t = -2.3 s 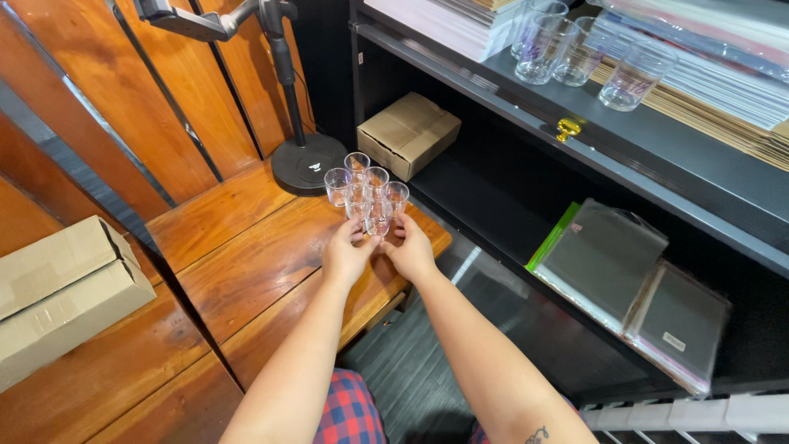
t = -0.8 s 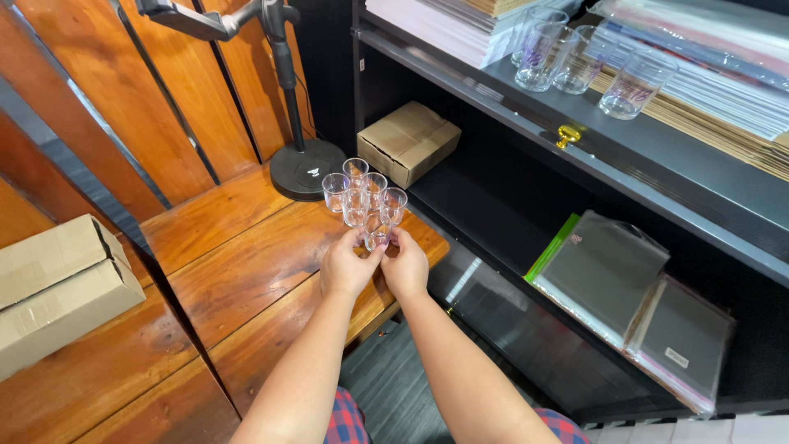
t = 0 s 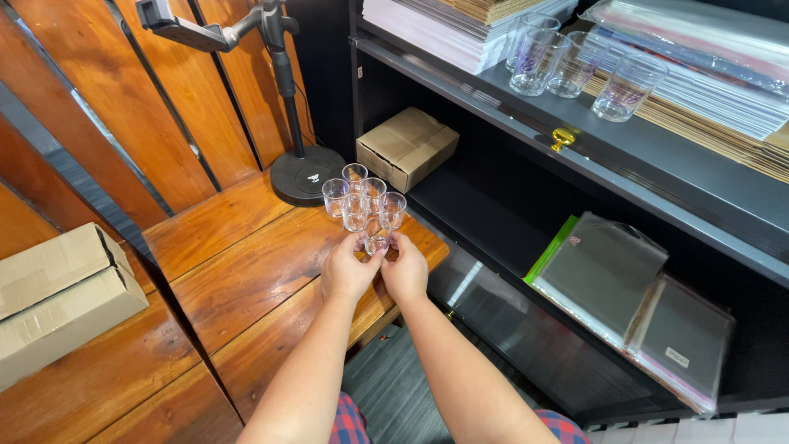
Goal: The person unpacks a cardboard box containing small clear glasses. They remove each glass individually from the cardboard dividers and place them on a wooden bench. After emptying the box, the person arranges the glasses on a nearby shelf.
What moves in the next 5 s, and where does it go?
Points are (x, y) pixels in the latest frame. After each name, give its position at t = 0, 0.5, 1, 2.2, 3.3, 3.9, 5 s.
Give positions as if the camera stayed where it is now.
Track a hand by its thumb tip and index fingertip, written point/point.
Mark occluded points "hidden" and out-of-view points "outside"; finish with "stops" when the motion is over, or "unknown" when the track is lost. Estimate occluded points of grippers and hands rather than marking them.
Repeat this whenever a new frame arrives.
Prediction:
small clear glass: (377, 237) (377, 235) (377, 236) (570, 85) (586, 70) (592, 72) (591, 79)
left hand: (382, 255)/(365, 237) (382, 255)/(365, 237) (383, 256)/(365, 237) (585, 110)/(545, 91) (598, 91)/(560, 82) (581, 101)/(548, 92) (389, 247)/(384, 243)
right hand: (381, 251)/(388, 236) (381, 251)/(388, 237) (381, 250)/(389, 236) (575, 115)/(594, 99) (589, 96)/(609, 91) (590, 107)/(619, 97) (403, 247)/(411, 237)

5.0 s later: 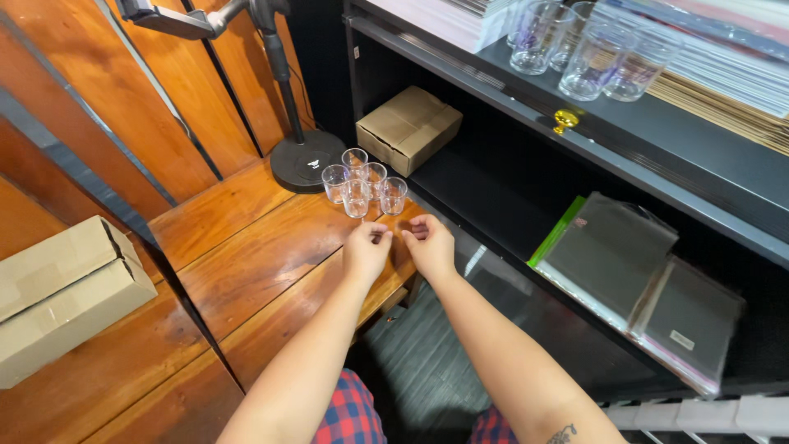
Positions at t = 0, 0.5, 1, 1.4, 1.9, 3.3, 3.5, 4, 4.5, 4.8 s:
small clear glass: (392, 196) (390, 196) (389, 199) (392, 203) (437, 199) (709, 86) (707, 83) (703, 77) (698, 75) (694, 76)
left hand: (390, 233)/(385, 229) (392, 225)/(381, 207) (392, 218)/(378, 204) (396, 217)/(379, 208) (437, 217)/(418, 200) (665, 117)/(675, 86) (678, 121)/(670, 85) (681, 120)/(664, 80) (676, 121)/(660, 79) (675, 122)/(659, 80)
right hand: (404, 233)/(412, 223) (386, 216)/(405, 188) (388, 217)/(400, 196) (391, 218)/(401, 202) (431, 219)/(448, 201) (690, 113)/(720, 94) (685, 109)/(716, 88) (683, 104)/(715, 85) stops

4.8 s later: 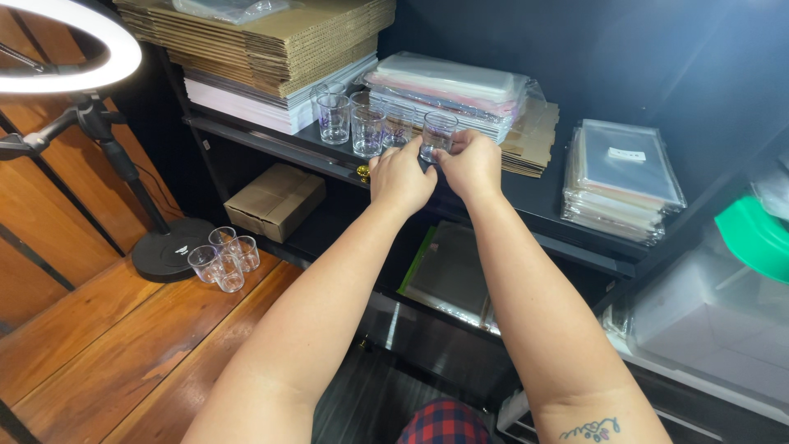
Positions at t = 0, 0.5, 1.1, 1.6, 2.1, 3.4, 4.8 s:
small clear glass: (228, 274) (228, 274) (228, 274) (228, 274) (227, 282) (231, 287) (411, 146)
left hand: (431, 168)/(418, 142) (431, 175)/(420, 143) (344, 317)/(349, 306) (221, 327)/(218, 323) (225, 301)/(206, 289) (233, 306)/(216, 288) (418, 163)/(394, 154)
right hand: (437, 152)/(454, 139) (440, 156)/(459, 143) (358, 267)/(362, 252) (274, 326)/(276, 314) (231, 302)/(245, 275) (226, 305)/(236, 278) (414, 166)/(432, 143)

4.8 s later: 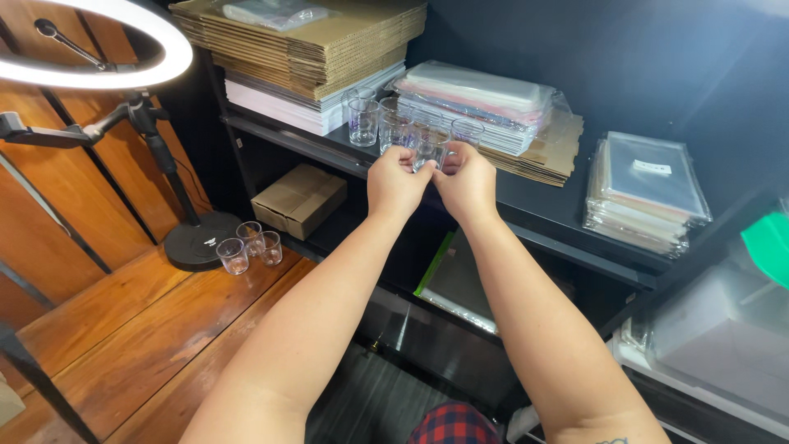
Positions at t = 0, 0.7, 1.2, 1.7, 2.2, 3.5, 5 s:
left hand: (434, 166)/(411, 157) (434, 167)/(413, 151) (434, 170)/(413, 153) (402, 215)/(392, 200) (274, 317)/(266, 307) (253, 333)/(257, 333) (232, 268)/(218, 258)
right hand: (430, 169)/(448, 148) (467, 157)/(492, 137) (464, 153)/(486, 137) (456, 176)/(466, 164) (334, 284)/(336, 276) (264, 331)/(263, 319) (251, 281)/(262, 261)

